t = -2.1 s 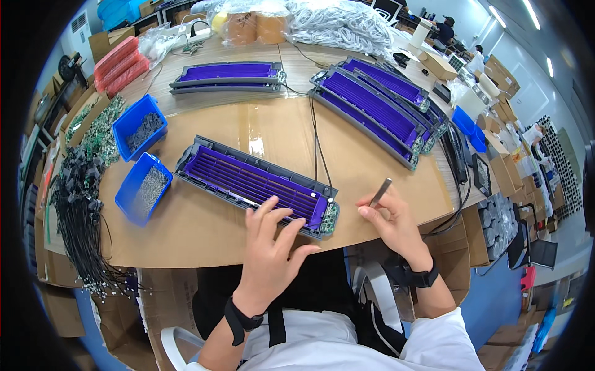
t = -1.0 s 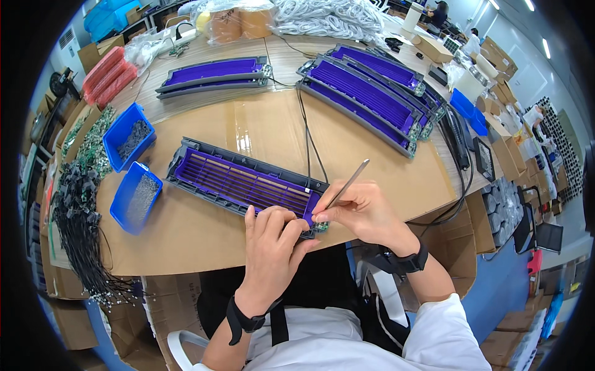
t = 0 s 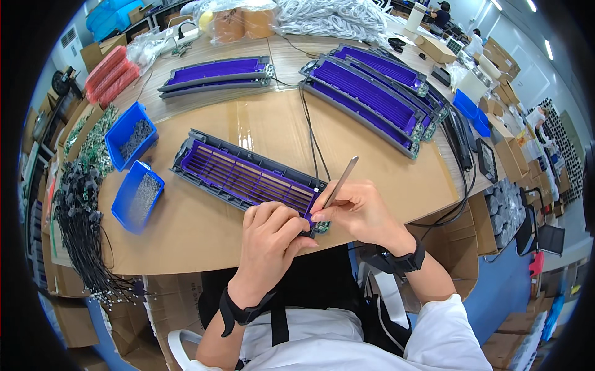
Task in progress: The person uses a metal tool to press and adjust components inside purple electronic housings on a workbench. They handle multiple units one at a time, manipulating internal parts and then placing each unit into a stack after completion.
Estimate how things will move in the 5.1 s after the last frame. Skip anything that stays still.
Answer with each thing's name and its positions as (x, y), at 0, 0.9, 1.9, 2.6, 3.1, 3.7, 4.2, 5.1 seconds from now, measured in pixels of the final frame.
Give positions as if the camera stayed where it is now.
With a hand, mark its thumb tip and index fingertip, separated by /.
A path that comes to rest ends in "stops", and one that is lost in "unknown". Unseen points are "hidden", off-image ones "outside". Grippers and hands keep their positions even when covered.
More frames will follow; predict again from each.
metal tweezers: (339, 185) (329, 198) (334, 227) (306, 156) (306, 200) (256, 95) (264, 64) (402, 267)
purple and gray housing: (249, 182) (250, 183) (251, 182) (249, 179) (267, 188) (234, 109) (217, 105) (217, 105)
left hand: (317, 243)/(303, 228) (315, 243)/(305, 231) (317, 241)/(309, 226) (295, 251)/(279, 218) (241, 242)/(235, 236) (255, 237)/(253, 227) (256, 235)/(253, 227) (259, 244)/(258, 243)
right hand: (316, 215)/(314, 211) (315, 220)/(311, 218) (338, 224)/(331, 221) (306, 186)/(314, 177) (334, 197)/(338, 182) (262, 100)/(279, 91) (262, 57)/(270, 49) (403, 274)/(404, 271)

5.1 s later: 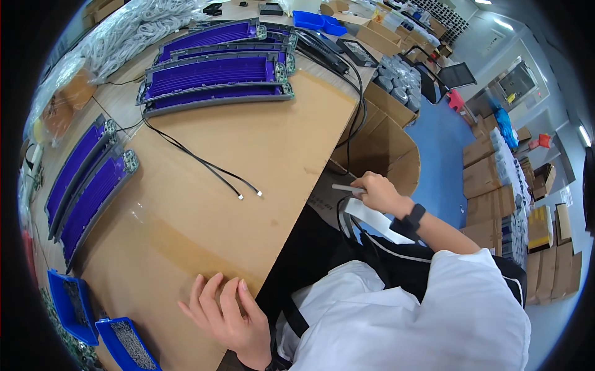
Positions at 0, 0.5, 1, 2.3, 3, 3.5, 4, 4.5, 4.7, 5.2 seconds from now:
metal tweezers: (351, 189) hidden hidden hidden hidden (342, 221) (235, 85) (263, 84) (337, 148) (306, 258)
purple and gray housing: (214, 74) (214, 74) (214, 74) (214, 74) (214, 74) (214, 74) (197, 74) (195, 70) (239, 179) (229, 238)
left hand: (236, 284)/(235, 284) (240, 285)/(239, 285) (244, 287)/(241, 287) (255, 289)/(251, 287) (257, 289)/(253, 287) (254, 289)/(252, 287) (250, 283)/(248, 283) (237, 287)/(232, 288) (224, 302)/(184, 300) (256, 306)/(196, 288)
right hand: (358, 194)/(357, 191) (345, 200)/(352, 201) (342, 213)/(340, 204) (385, 285)/(389, 285) (382, 327)/(390, 326) (354, 225)/(359, 222) (251, 82)/(245, 77) (273, 72)/(267, 70) (317, 124)/(303, 124) (278, 238)/(264, 238)

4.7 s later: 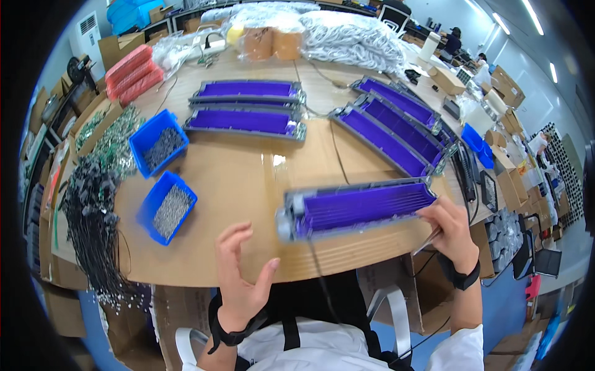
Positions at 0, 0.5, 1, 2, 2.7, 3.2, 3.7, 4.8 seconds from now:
metal tweezers: (428, 242) (352, 287) (293, 290) (292, 250) (295, 283) (317, 265) (319, 266) (331, 253)
purple and gray housing: (361, 208) (327, 230) (323, 219) (320, 218) (323, 220) (326, 222) (316, 227) (311, 223)
left hand: (270, 262)/(254, 232) (285, 285)/(270, 235) (288, 270)/(281, 246) (283, 268)/(280, 253) (280, 273)/(276, 260) (279, 270)/(286, 258) (256, 263)/(266, 255) (274, 255)/(279, 244)
right hand: (428, 218)/(421, 210) (348, 261)/(343, 251) (306, 275)/(296, 260) (311, 249)/(298, 248) (306, 263)/(304, 258) (331, 248)/(315, 250) (331, 250)/(315, 248) (348, 241)/(332, 239)

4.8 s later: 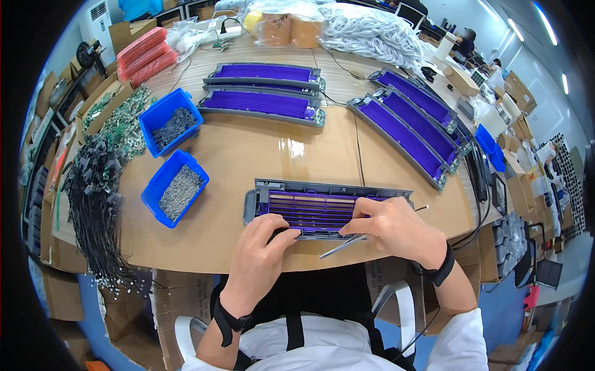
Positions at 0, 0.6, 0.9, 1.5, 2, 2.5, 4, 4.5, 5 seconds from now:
metal tweezers: (346, 244) (353, 244) (363, 244) (365, 247) (367, 246) (361, 245) (392, 222) (362, 237) (370, 227)
purple and gray housing: (328, 211) (331, 209) (331, 209) (331, 209) (332, 207) (329, 203) (300, 193) (298, 193) (292, 192)
left hand: (286, 243)/(293, 232) (321, 241)/(321, 234) (319, 239)/(320, 232) (318, 239)/(318, 233) (315, 238)/(317, 231) (337, 241)/(344, 228) (317, 237)/(325, 230) (350, 253)/(346, 242) (344, 255)/(339, 245)
right hand: (365, 232)/(348, 229) (373, 232)/(350, 228) (381, 228)/(362, 225) (378, 229)/(363, 226) (381, 236)/(366, 234) (377, 235)/(366, 228) (383, 231)/(378, 225) (367, 251)/(369, 248) (356, 233)/(358, 229)

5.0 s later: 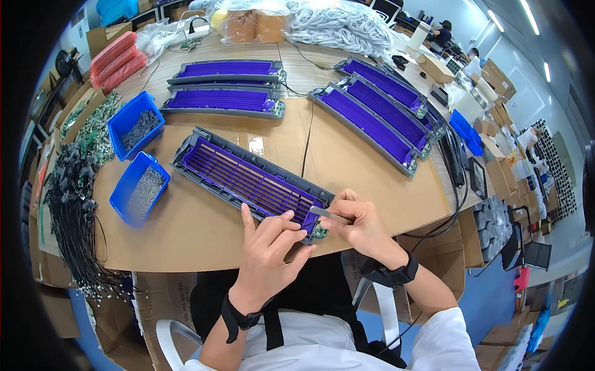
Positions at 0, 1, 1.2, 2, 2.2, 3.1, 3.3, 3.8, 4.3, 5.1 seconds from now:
metal tweezers: (335, 217) (324, 220) (325, 220) (326, 219) (337, 217) hidden hidden (364, 187) (345, 208) (314, 198)
left hand: (309, 248)/(302, 237) (310, 248)/(308, 236) (310, 248)/(308, 237) (307, 245)/(310, 230) (304, 245)/(307, 231) (302, 255)/(306, 237) (302, 251)/(305, 234) (301, 241)/(295, 223) (301, 243)/(292, 230) (304, 245)/(299, 229)
right hand: (320, 224)/(323, 220) (329, 223)/(320, 216) (328, 222)/(319, 217) (331, 222)/(323, 211) (346, 227)/(332, 208) (345, 258)/(315, 223) (345, 256)/(314, 222) (349, 196)/(332, 188) (317, 227)/(315, 221) (303, 220)/(302, 216)

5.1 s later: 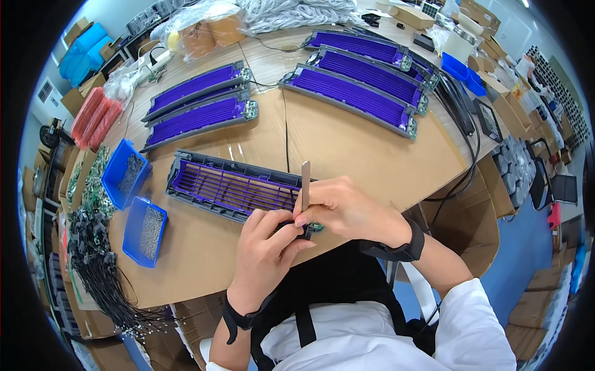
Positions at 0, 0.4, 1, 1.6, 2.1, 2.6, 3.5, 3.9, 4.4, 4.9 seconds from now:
metal tweezers: (306, 193) (338, 165) (321, 210) (287, 175) (284, 199) (280, 202) (271, 194) (269, 106) (222, 86) (367, 130)
purple and gray housing: (244, 191) (243, 192) (239, 191) (235, 191) (234, 192) (230, 192) (229, 195) (206, 119) (193, 117) (193, 117)
left hand: (310, 243)/(299, 229) (309, 241)/(300, 231) (310, 241)/(301, 227) (280, 257)/(270, 229) (259, 252)/(255, 238) (294, 245)/(283, 230) (290, 244)/(280, 232) (261, 245)/(249, 224) (255, 240)/(249, 228) (256, 243)/(249, 228)
right hand: (300, 219)/(299, 215) (310, 204)/(311, 206) (324, 221)/(319, 213) (293, 185)/(296, 168) (295, 191)/(298, 178) (284, 194)/(296, 178) (294, 186)/(288, 176) (275, 104)/(276, 92) (233, 94)/(237, 78) (386, 128)/(380, 119)

